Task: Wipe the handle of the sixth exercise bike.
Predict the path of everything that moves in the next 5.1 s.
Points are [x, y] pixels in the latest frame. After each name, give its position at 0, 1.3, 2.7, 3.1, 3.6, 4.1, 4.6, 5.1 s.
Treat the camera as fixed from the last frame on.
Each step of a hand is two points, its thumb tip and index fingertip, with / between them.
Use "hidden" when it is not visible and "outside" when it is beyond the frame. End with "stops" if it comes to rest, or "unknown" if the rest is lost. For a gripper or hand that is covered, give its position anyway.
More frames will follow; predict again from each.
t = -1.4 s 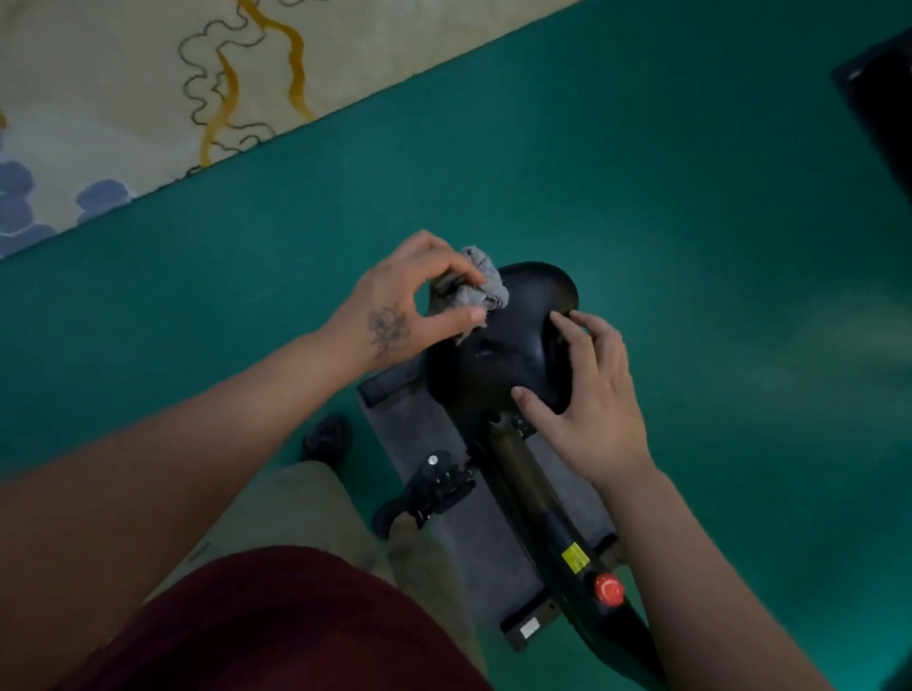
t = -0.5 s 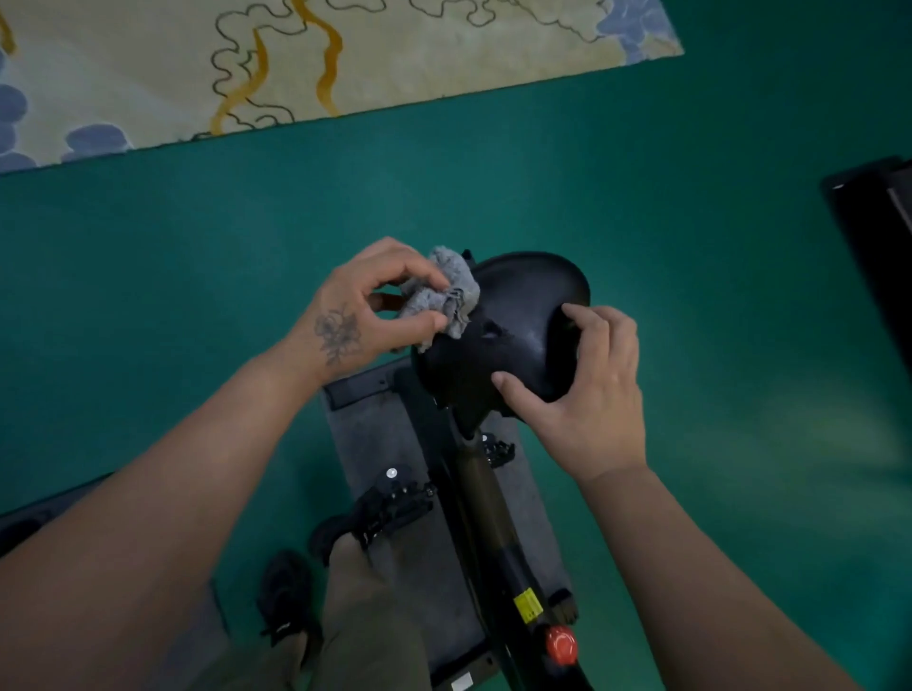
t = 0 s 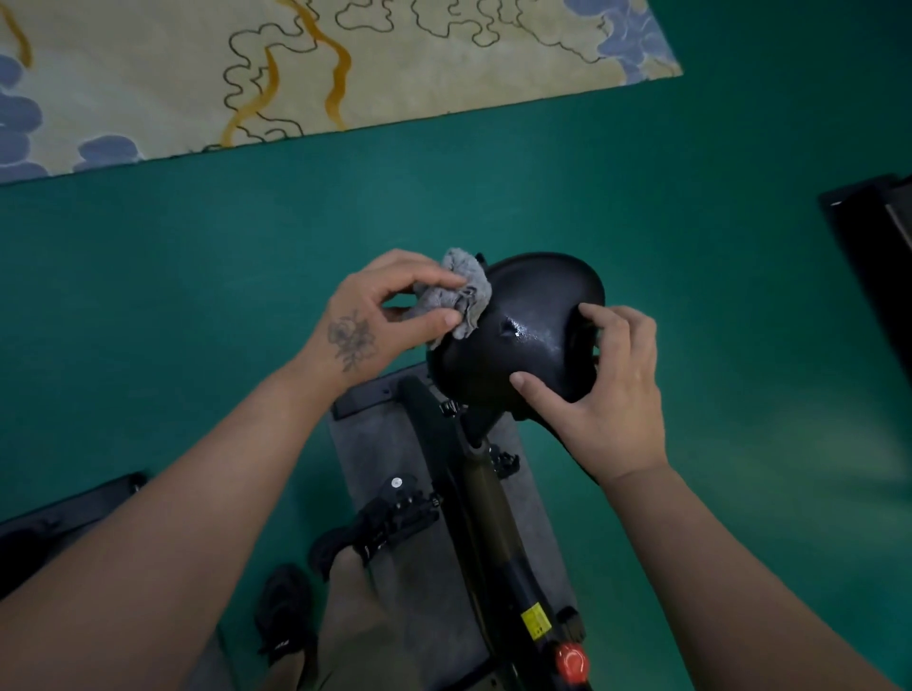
grey cleaning cloth: [457, 292] [488, 314] [502, 389] [533, 356] [453, 366] [610, 411] [602, 402] [563, 333]
left hand: [454, 314]/[457, 281] [481, 350]/[494, 311] [477, 419]/[493, 404] [516, 394]/[529, 373] [443, 398]/[456, 375] [617, 457]/[618, 374] [575, 372]/[585, 334] [526, 350]/[506, 315]
right hand: [519, 376]/[582, 312] [536, 381]/[583, 311] [600, 380]/[576, 341] [611, 379]/[580, 338] [615, 382]/[580, 347] [633, 420]/[622, 387] [622, 396]/[619, 349] [596, 300]/[612, 266]

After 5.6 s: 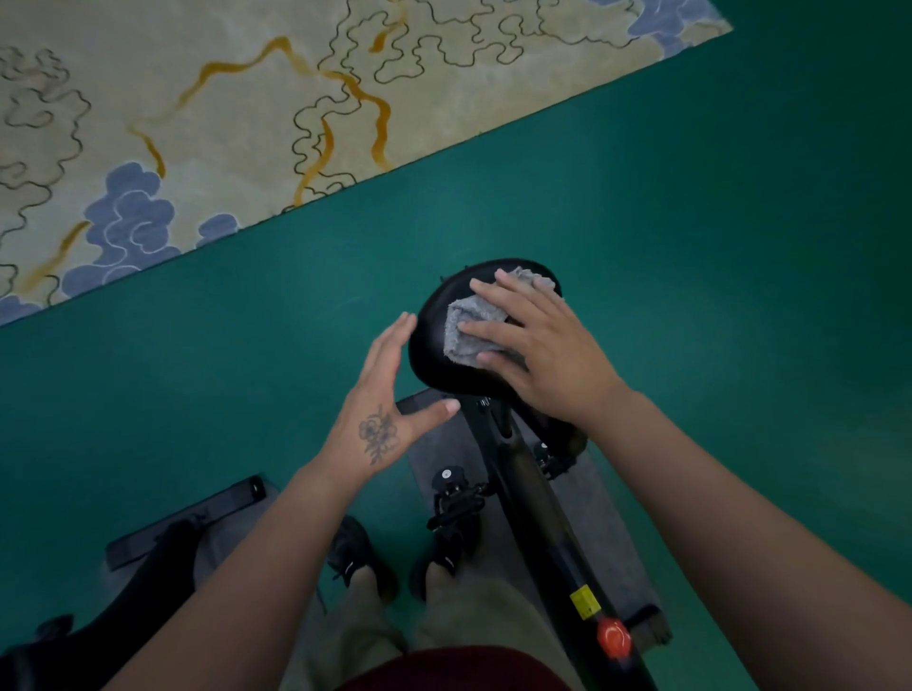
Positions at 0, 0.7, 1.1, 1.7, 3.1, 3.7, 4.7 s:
grey cleaning cloth: [489, 318] [525, 309] [522, 401] [443, 326] outside outside outside
left hand: [461, 399]/[415, 316] [471, 416]/[421, 321] [469, 432]/[421, 327] [424, 457]/[397, 341] outside outside outside
right hand: [481, 354]/[467, 325] [521, 328]/[514, 289] [536, 424]/[510, 391] [462, 353]/[423, 306] outside outside outside

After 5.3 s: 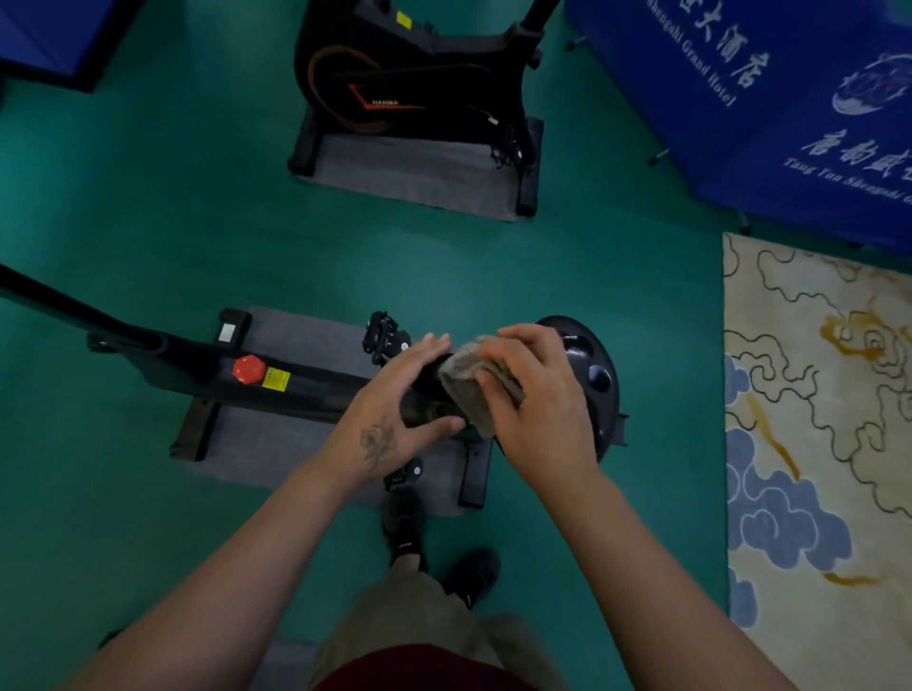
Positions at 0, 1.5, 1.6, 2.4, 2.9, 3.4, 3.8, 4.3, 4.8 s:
grey cleaning cloth: [476, 382] [502, 394] [485, 384] [506, 384] [521, 359] [533, 340] [599, 325] [610, 348] [625, 381]
left hand: [464, 421]/[447, 342] [453, 411]/[442, 348] [454, 411]/[443, 349] [453, 410]/[443, 349] [476, 411]/[458, 341] [494, 409]/[479, 336] [491, 412]/[479, 341] stops
right hand: [486, 374]/[485, 355] [493, 393]/[496, 368] [476, 386]/[480, 361] [496, 371]/[494, 355] [515, 359]/[512, 353] [523, 342]/[525, 342] [568, 314]/[580, 325] [593, 345]/[599, 349] [599, 379]/[619, 360]

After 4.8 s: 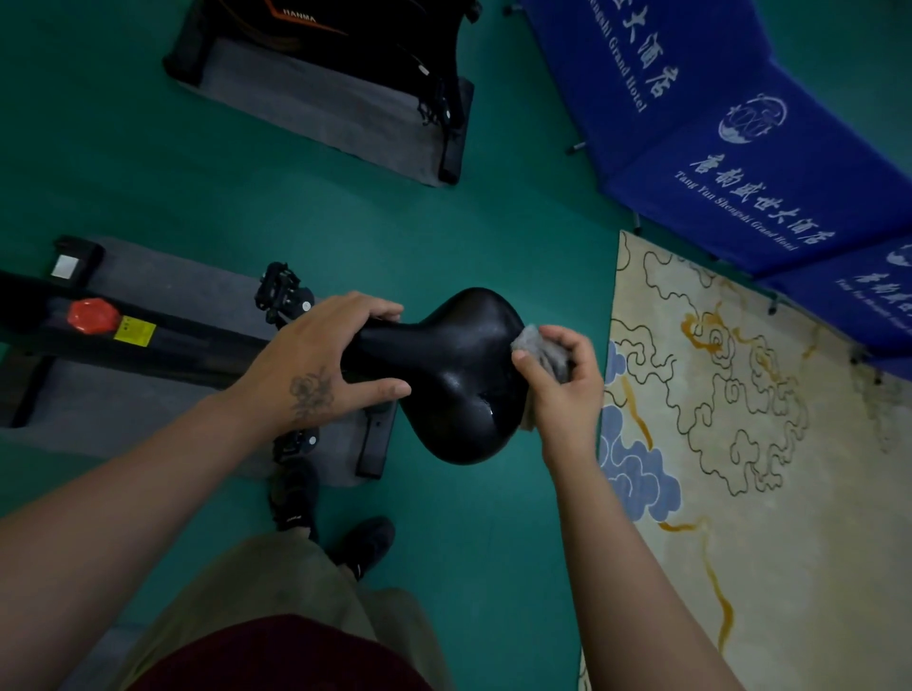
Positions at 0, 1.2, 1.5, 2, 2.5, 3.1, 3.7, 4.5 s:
grey cleaning cloth: [542, 359] [529, 406] [535, 392] [527, 418] [498, 384] [479, 366] [463, 376] [471, 458]
left hand: [408, 385]/[398, 312] [417, 415]/[397, 319] [420, 432]/[399, 322] [404, 436]/[397, 322] [372, 441]/[395, 319] [375, 435]/[396, 317] [377, 432]/[394, 317] [369, 436]/[393, 322]
right hand: [517, 355]/[538, 338] [519, 386]/[529, 381] [522, 377]/[531, 374] [515, 409]/[532, 399] [489, 379]/[499, 373] [471, 358]/[476, 355] [454, 372]/[457, 366] [450, 462]/[468, 453]

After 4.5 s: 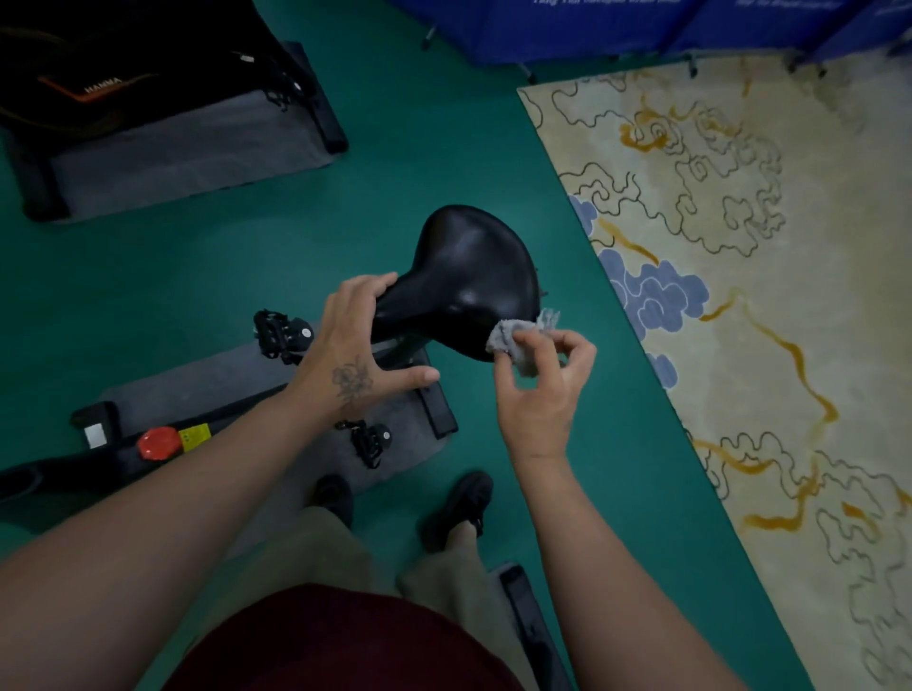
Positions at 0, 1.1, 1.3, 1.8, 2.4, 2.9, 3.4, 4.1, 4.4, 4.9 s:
grey cleaning cloth: [522, 341] [493, 305] [498, 308] [523, 312] [515, 318] [582, 369] [660, 335] [754, 305] [772, 294] [733, 295]
left hand: [437, 369]/[392, 279] [432, 375]/[393, 276] [433, 378]/[394, 277] [433, 381]/[394, 276] [430, 382]/[395, 275] [477, 354]/[422, 254] [668, 359]/[635, 281] [749, 280]/[745, 273] [772, 272]/[743, 283] [672, 273]/[701, 248]
right hand: [507, 355]/[517, 338] [489, 346]/[497, 344] [492, 346]/[495, 348] [510, 353]/[523, 339] [507, 358]/[510, 348] [583, 360]/[610, 356] [711, 317]/[670, 315] [759, 314]/[770, 288] [803, 288]/[794, 304] [780, 301]/[768, 253]

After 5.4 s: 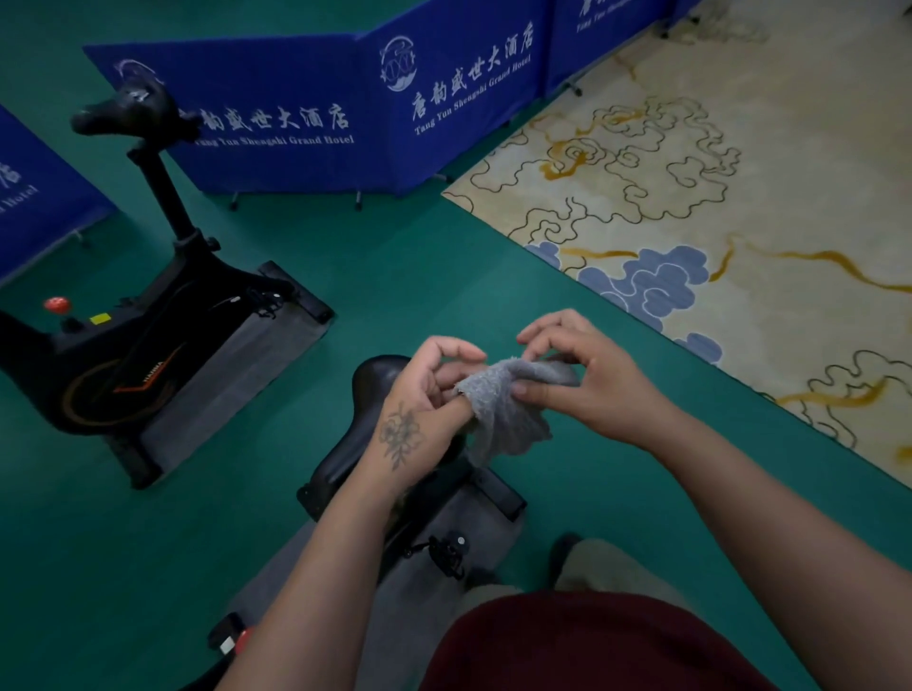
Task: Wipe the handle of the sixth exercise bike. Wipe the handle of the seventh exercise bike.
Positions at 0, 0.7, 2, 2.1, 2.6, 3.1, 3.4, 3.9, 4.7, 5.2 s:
grey cleaning cloth: [507, 403] [609, 284] [455, 112] [435, 106] [342, 69] [255, 70] [180, 65] [123, 55] [102, 99] [80, 118]
left hand: [489, 390]/[474, 367] [472, 333]/[444, 314] [376, 188]/[353, 186] [361, 184]/[336, 183] [297, 124]/[272, 131] [203, 99]/[175, 114] [127, 97]/[98, 104] [101, 86]/[74, 101] [109, 114]/[62, 122] [107, 128]/[61, 130]
right hand: [513, 387]/[524, 372] [598, 275]/[622, 268] [445, 125]/[417, 99] [429, 118]/[396, 95] [338, 83]/[306, 52] [249, 79]/[228, 63] [174, 75]/[152, 56] [119, 60]/[104, 44] [108, 103]/[82, 101] [74, 121]/[55, 122]

